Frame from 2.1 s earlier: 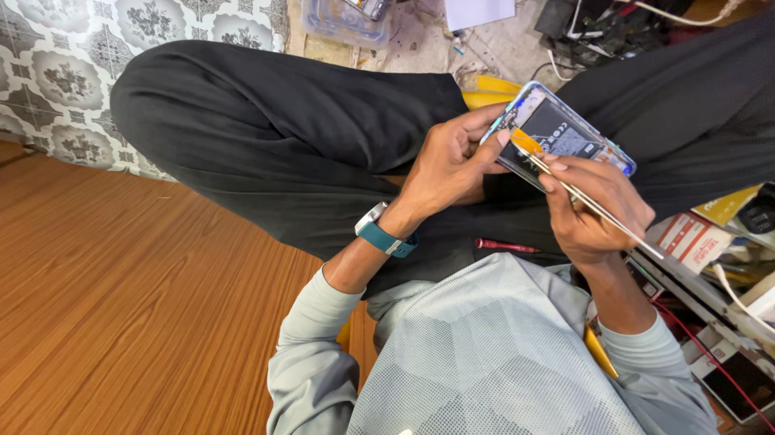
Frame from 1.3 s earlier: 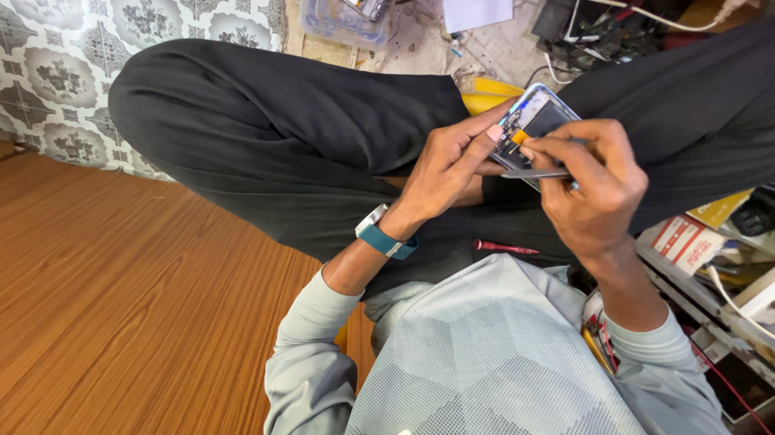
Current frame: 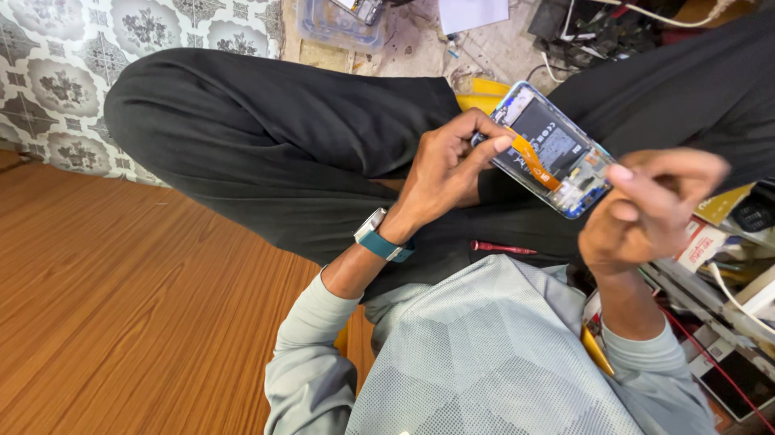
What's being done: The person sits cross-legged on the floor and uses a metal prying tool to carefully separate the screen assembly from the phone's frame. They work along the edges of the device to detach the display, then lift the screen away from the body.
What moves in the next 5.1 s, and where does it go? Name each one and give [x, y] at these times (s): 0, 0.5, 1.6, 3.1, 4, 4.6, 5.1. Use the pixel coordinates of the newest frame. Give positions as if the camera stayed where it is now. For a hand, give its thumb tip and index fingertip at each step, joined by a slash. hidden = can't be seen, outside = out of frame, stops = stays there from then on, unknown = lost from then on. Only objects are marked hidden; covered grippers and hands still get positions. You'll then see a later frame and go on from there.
metal tweezers (prying tool): [543, 197] [552, 221] [578, 216] [555, 222] [546, 225] [548, 223] [517, 231]
left hand: [505, 143]/[507, 141] [499, 141]/[500, 142] [486, 133]/[476, 69] [496, 149]/[515, 96] [499, 152]/[514, 101] [494, 151]/[509, 102] [484, 151]/[508, 101]
right hand: [617, 197]/[614, 159] [522, 191]/[539, 178] [543, 179]/[555, 171] [521, 190]/[534, 180] [517, 192]/[531, 180] [517, 192]/[530, 182] [505, 197]/[504, 191]

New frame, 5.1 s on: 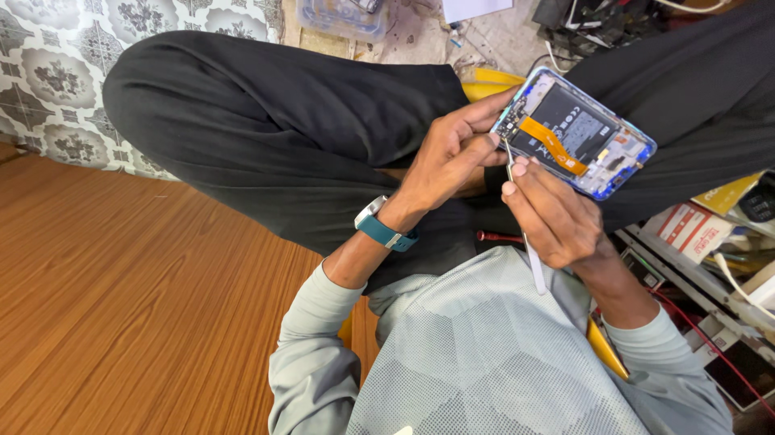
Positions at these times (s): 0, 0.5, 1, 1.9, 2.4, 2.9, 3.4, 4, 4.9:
metal tweezers (prying tool): [524, 220] [524, 220] [564, 214] [561, 213] [565, 212] [565, 220] [571, 215] [572, 241] [566, 218]
left hand: [490, 139]/[515, 87] [506, 141]/[520, 87] [504, 141]/[522, 84] [504, 134]/[519, 87] [508, 136]/[518, 92] [506, 136]/[517, 90] [496, 129]/[520, 93] [507, 136]/[519, 91] [505, 136]/[520, 95]
right hand: [512, 186]/[512, 179] [515, 190]/[510, 183] [530, 185]/[545, 175] [527, 180]/[540, 173] [529, 180]/[548, 170] [530, 183]/[546, 177] [532, 187]/[548, 178] [524, 221]/[540, 211] [527, 183]/[545, 175]

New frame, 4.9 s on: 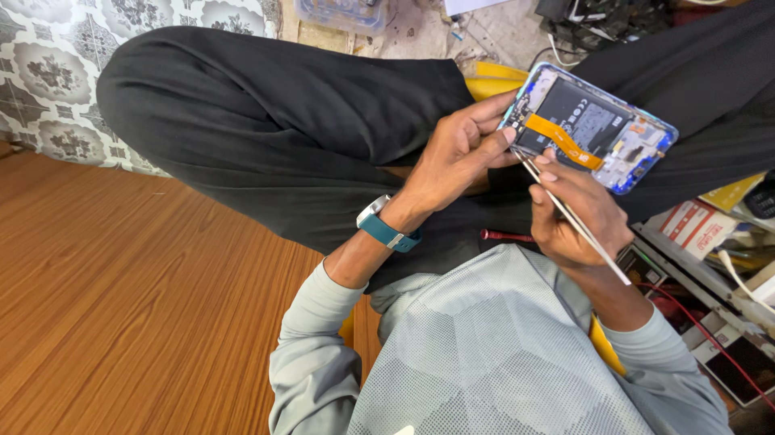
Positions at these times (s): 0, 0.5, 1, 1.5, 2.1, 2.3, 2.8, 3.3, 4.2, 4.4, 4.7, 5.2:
metal tweezers (prying tool): [573, 217] [565, 215] [596, 201] [592, 219] [541, 229] [545, 228] [564, 209] [543, 204] [548, 198] [546, 202] stops
right hand: [533, 181]/[551, 173] [531, 179]/[547, 171] [555, 168]/[564, 163] [550, 184]/[564, 173] [501, 175]/[530, 170] [527, 169]/[530, 162] [550, 160]/[541, 152] [553, 157]/[537, 151] [542, 155]/[535, 144] [541, 153]/[533, 148] [541, 154]/[528, 144] [541, 162]/[527, 149]

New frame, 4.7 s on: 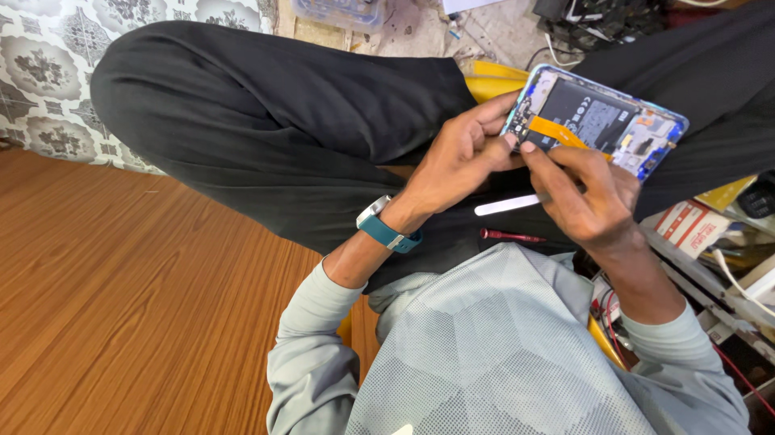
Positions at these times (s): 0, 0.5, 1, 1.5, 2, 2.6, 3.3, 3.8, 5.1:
metal tweezers (prying tool): [542, 198] [542, 202] [539, 200] [539, 200] [550, 198] [546, 198] [643, 188] [598, 202] [589, 202]
right hand: [542, 154]/[529, 144] [541, 162]/[527, 149] [543, 161]/[524, 148] [542, 164]/[524, 148] [552, 165]/[530, 146] [542, 164]/[529, 147] [590, 166]/[601, 167] [556, 177]/[570, 168] [545, 178]/[560, 169]

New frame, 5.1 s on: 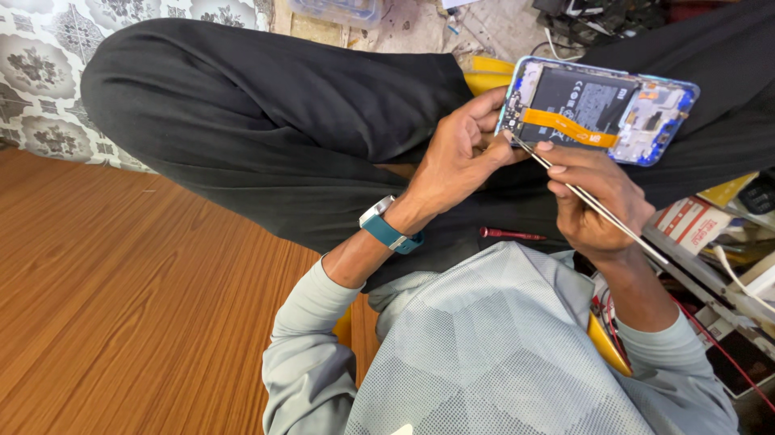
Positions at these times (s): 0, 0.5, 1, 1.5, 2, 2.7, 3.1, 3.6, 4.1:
metal tweezers (prying tool): [591, 201] [599, 200] [588, 210] [565, 210] [573, 211] [571, 213] [562, 213] [574, 214] [567, 213]
right hand: [547, 176]/[562, 167] [554, 178]/[568, 166] [544, 180]/[558, 172] [528, 180]/[546, 171] [535, 175]/[547, 170] [534, 176]/[547, 173] stops

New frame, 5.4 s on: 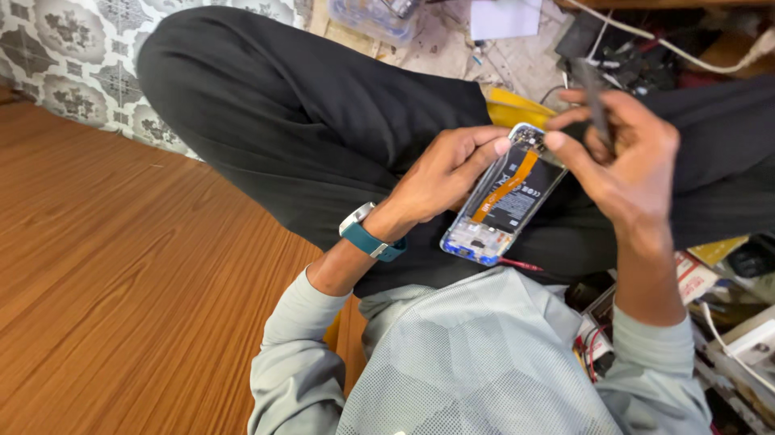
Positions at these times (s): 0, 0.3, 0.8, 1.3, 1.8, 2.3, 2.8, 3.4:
metal tweezers (prying tool): [596, 106] [570, 125] [565, 126] [563, 141] [559, 142] [558, 143] [554, 141] [555, 116]
left hand: [506, 143]/[524, 142] [502, 139]/[516, 147] [502, 139]/[514, 145] [502, 178]/[489, 161] [502, 178]/[493, 166] [498, 170]/[496, 162] [496, 177]/[499, 167] [499, 143]/[507, 144]
right hand: [554, 138]/[569, 101] [526, 139]/[537, 125] [522, 135]/[536, 129] [528, 148]/[529, 142] [528, 152]/[531, 144] [517, 158]/[530, 148] [518, 155]/[528, 150] [517, 137]/[529, 128]

